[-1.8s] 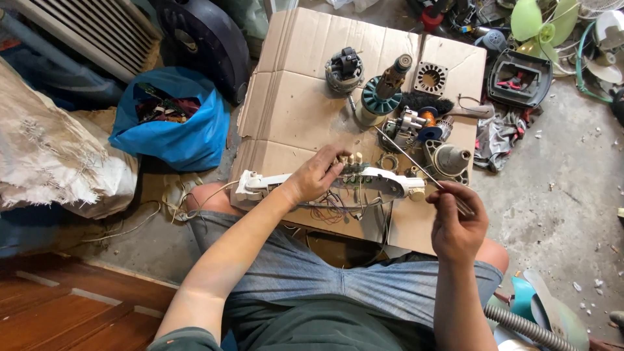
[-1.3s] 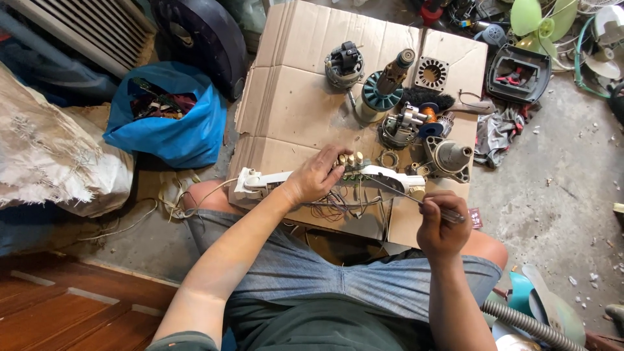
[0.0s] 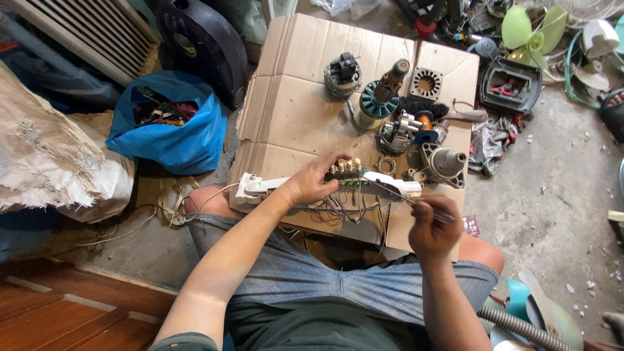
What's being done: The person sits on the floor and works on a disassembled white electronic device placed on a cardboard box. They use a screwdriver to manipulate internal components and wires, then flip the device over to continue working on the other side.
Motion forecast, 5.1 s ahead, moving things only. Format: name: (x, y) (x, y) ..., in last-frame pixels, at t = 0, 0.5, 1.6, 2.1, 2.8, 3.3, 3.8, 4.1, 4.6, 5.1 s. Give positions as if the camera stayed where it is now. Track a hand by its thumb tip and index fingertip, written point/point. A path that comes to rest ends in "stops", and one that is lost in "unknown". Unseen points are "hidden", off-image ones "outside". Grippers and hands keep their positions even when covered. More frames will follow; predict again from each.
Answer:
push-button switch block with wires: (344, 169) (345, 167) (349, 168) (350, 168) (352, 169) (352, 170) (354, 164) (360, 166) (355, 188) (354, 191)
long thin screwdriver: (409, 200) (401, 202) (398, 196) (372, 160) (367, 145) (385, 152) (368, 152) (374, 150) (381, 179) (370, 181)
left hand: (335, 182)/(348, 156) (338, 177)/(342, 158) (339, 175)/(345, 155) (333, 180)/(345, 154) (334, 176)/(344, 155) (339, 177)/(344, 155) (345, 177)/(341, 147) (334, 223)/(333, 157) (326, 207)/(337, 161) (334, 211)/(340, 166)
right hand: (422, 203)/(420, 201) (406, 196)/(393, 197) (381, 193)/(381, 181) (372, 166)/(367, 159) (373, 165)/(369, 157) (383, 170)/(373, 148) (364, 182)/(367, 155) (366, 181)/(374, 155) (371, 199)/(380, 186) (371, 197)/(374, 190)

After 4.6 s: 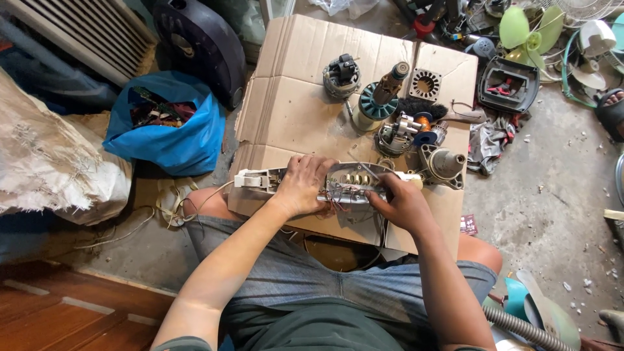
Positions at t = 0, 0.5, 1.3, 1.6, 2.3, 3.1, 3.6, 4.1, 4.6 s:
long thin screwdriver: (377, 176) (367, 179) (378, 182) (374, 175) (378, 175) (370, 171) (370, 174) (372, 172) (399, 178)
left hand: (324, 206)/(333, 160) (332, 210)/(337, 165) (340, 214)/(337, 162) (349, 212)/(336, 164) (344, 189)/(337, 168) (338, 194)/(334, 173) (335, 190)/(333, 175) (340, 192)/(333, 175) (346, 192)/(334, 175)
right hand: (368, 197)/(376, 184) (369, 195)/(371, 188) (376, 203)/(373, 190) (373, 198)/(372, 188) (373, 193)/(377, 189) (379, 192)/(385, 179) (380, 197)/(383, 184) (378, 196)/(383, 177) (389, 183)/(400, 178)

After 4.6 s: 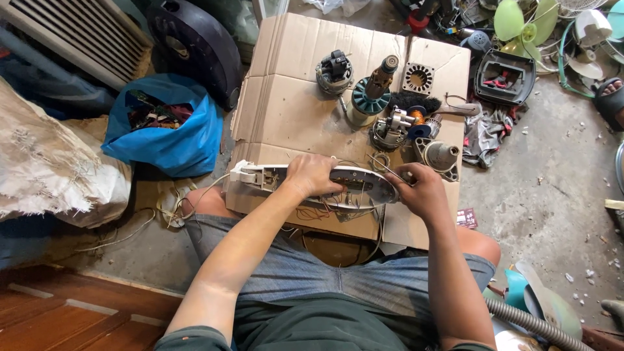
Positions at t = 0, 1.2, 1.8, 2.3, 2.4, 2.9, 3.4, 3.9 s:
long thin screwdriver: (395, 175) (343, 138) (378, 174) (386, 168) (386, 169) (371, 176) (369, 174) (365, 177)
right hand: (385, 179)/(396, 175) (355, 142)/(352, 145) (381, 188)/(383, 185) (379, 179)/(382, 176) (377, 181)/(380, 176) (373, 190)/(380, 184) (371, 190)/(374, 187) (373, 191)/(372, 188)

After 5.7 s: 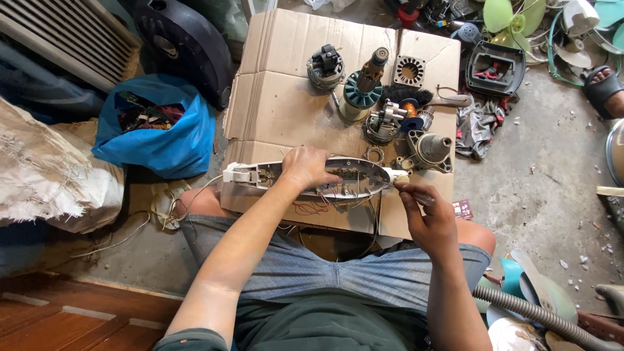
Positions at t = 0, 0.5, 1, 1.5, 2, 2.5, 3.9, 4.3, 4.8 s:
long thin screwdriver: (404, 190) (399, 189) (395, 189) (397, 180) (398, 179) (396, 179) (396, 178) (388, 184) (392, 179)
right hand: (403, 191)/(403, 189) (397, 189)/(398, 188) (389, 187)/(398, 183) (407, 181)/(411, 165) (403, 179)/(406, 174) (402, 187)/(397, 162) (402, 177)/(416, 180) (389, 191)/(389, 179) (399, 183)/(388, 161)

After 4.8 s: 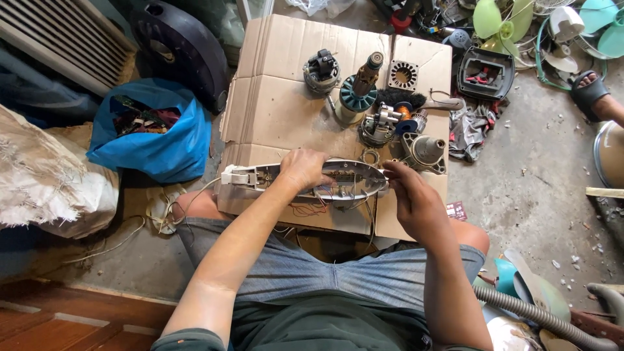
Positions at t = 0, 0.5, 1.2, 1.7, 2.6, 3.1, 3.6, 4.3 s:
long thin screwdriver: (388, 179) (388, 180) (370, 179) (376, 175) (382, 185) (383, 192) (377, 195) (387, 188)
right hand: (395, 183)/(384, 162) (399, 187)/(391, 163) (371, 185)/(362, 177) (384, 170)/(380, 164) (394, 196)/(392, 192) (390, 203)/(394, 188) (384, 198)/(402, 207) (391, 190)/(391, 184)

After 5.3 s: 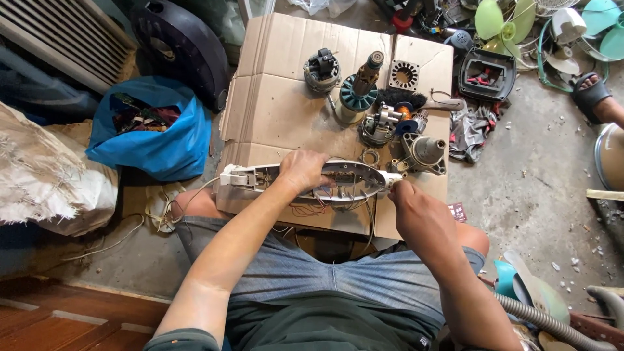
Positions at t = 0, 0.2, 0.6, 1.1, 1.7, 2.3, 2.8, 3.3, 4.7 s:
long thin screwdriver: (389, 190) (388, 190) (391, 190) (410, 193) (372, 140) (371, 143) (392, 162) (389, 186) (385, 178)
left hand: (334, 186)/(321, 169) (333, 186)/(321, 168) (333, 186)/(320, 168) (333, 188)/(321, 170) (333, 188)/(321, 170) (332, 188)/(320, 170) (333, 187)/(320, 170) (328, 189)/(327, 166) (333, 160)/(333, 159)
right hand: (390, 195)/(400, 195) (392, 193)/(403, 196) (397, 188)/(405, 195) (409, 195)/(417, 192) (372, 145)/(379, 142) (376, 148)/(383, 144) (399, 165)/(406, 163) (403, 189)/(410, 189) (402, 184)/(408, 183)

